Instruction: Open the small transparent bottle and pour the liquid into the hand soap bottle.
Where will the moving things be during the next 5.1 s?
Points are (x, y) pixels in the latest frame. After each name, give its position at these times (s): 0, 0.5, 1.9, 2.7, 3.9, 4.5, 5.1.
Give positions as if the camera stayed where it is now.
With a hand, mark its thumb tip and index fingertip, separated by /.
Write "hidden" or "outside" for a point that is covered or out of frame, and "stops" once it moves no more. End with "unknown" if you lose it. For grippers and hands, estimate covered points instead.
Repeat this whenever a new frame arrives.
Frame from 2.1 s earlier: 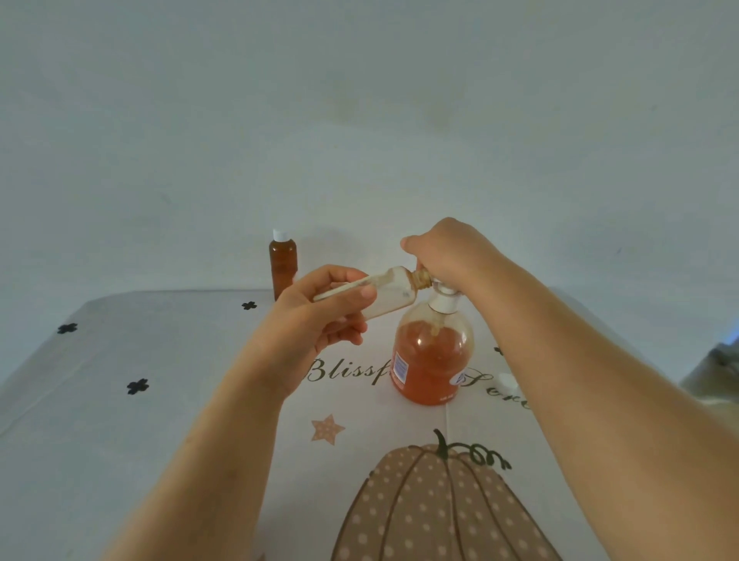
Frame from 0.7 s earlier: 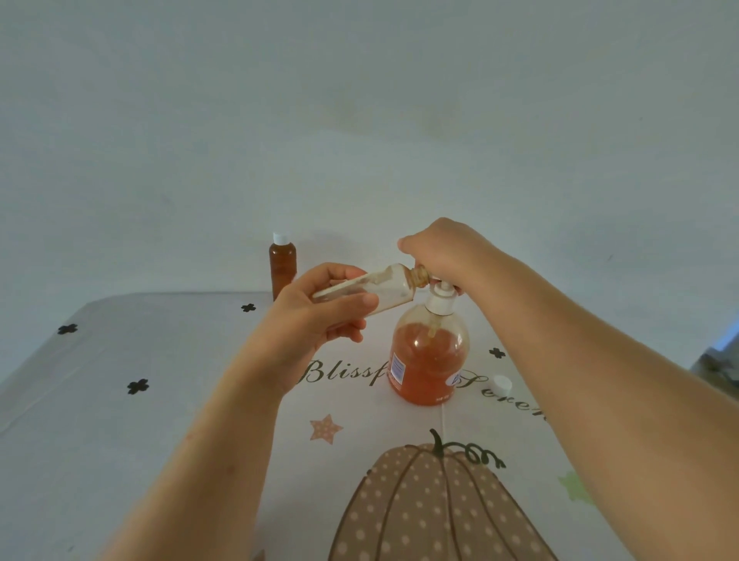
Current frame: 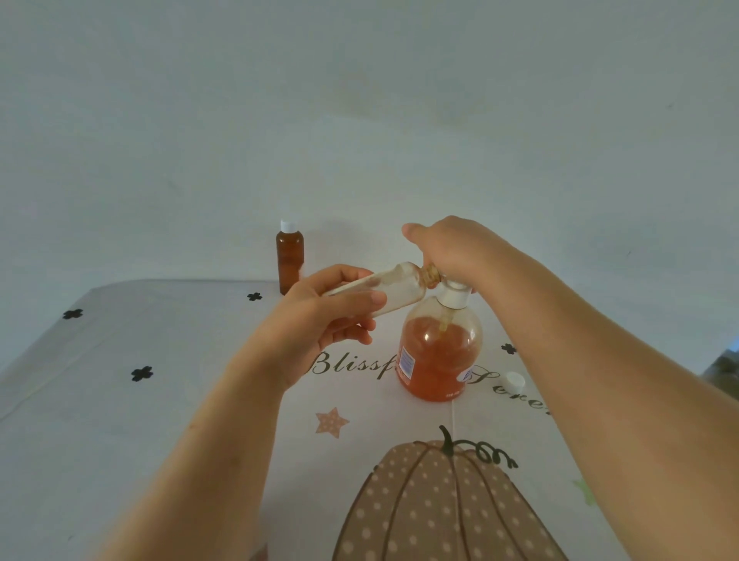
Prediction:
left hand: (385, 300)/(383, 289) (391, 299)/(385, 287) (387, 287)/(384, 289) (387, 292)/(385, 289) (388, 288)/(388, 289) (390, 292)/(387, 290) (397, 291)/(388, 284)
right hand: (414, 229)/(425, 275) (418, 230)/(427, 270) (429, 249)/(431, 271) (428, 246)/(433, 272) (431, 244)/(435, 274) (432, 245)/(438, 266) (428, 241)/(431, 276)

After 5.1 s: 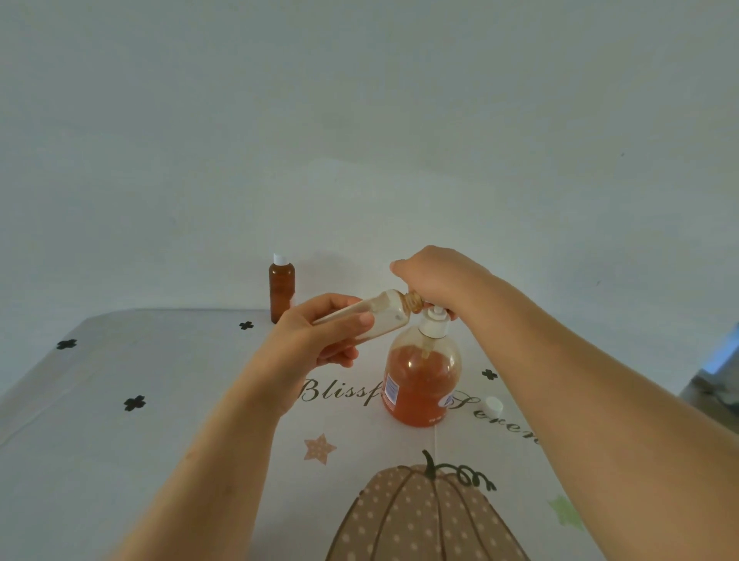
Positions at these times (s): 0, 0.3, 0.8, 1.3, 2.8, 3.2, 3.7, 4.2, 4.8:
left hand: (380, 322)/(373, 315) (372, 325)/(372, 323) (372, 323)/(371, 320) (381, 323)/(372, 316) (376, 316)/(374, 321) (365, 322)/(375, 328) (370, 314)/(378, 320) (372, 315)/(380, 318) (375, 327)/(378, 325)

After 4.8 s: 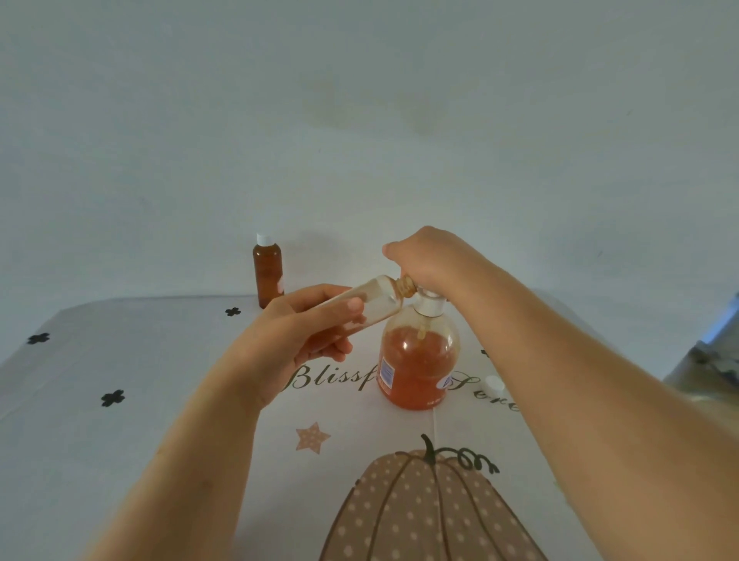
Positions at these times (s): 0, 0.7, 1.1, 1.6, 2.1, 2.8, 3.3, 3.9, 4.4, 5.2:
left hand: (367, 307)/(370, 306) (370, 303)/(371, 291) (360, 301)/(372, 292) (356, 301)/(367, 304) (354, 320)/(354, 305) (347, 306)/(347, 301) (343, 308)/(348, 301) (346, 303)/(349, 296) stops
right hand: (400, 258)/(405, 282) (409, 253)/(408, 279) (404, 247)/(403, 262) (404, 262)/(401, 275) (410, 260)/(405, 287) (405, 254)/(401, 269) (409, 257)/(402, 273) (400, 245)/(406, 282) (407, 259)/(402, 273) (408, 254)/(407, 280)

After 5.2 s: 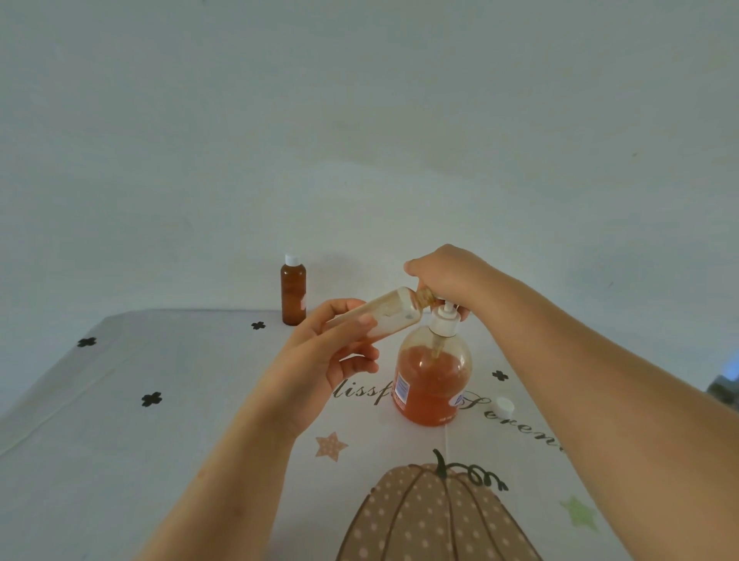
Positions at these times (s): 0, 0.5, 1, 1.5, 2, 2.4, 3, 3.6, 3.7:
right hand: (425, 278)/(423, 303) (422, 280)/(418, 301) (423, 276)/(419, 295) (415, 268)/(420, 304) (408, 268)/(416, 295) (412, 264)/(418, 300) (417, 271)/(422, 303) (427, 281)/(423, 294) (426, 282)/(423, 297)

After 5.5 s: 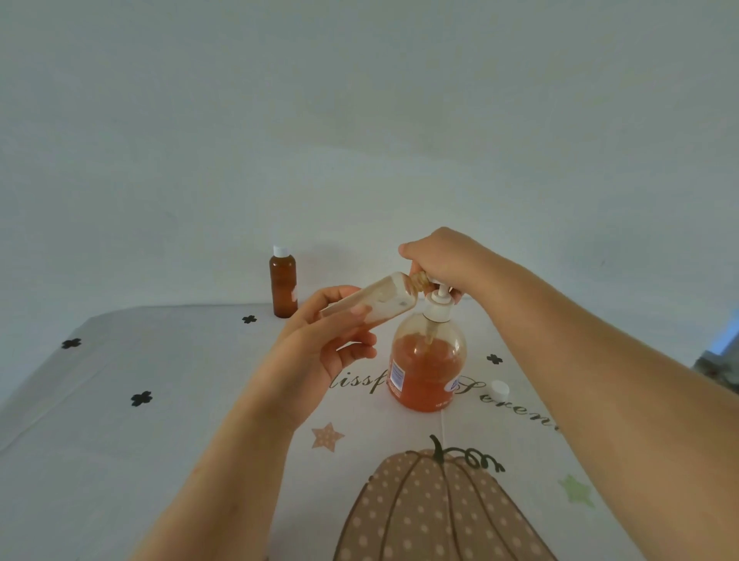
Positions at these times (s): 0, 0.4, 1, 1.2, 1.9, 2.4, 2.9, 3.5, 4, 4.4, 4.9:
right hand: (417, 261)/(415, 284) (414, 263)/(414, 294) (412, 261)/(411, 277) (415, 259)/(414, 277) (420, 255)/(415, 268) (420, 269)/(414, 277) (424, 271)/(415, 288) (417, 273)/(417, 299) (413, 269)/(410, 280) unknown

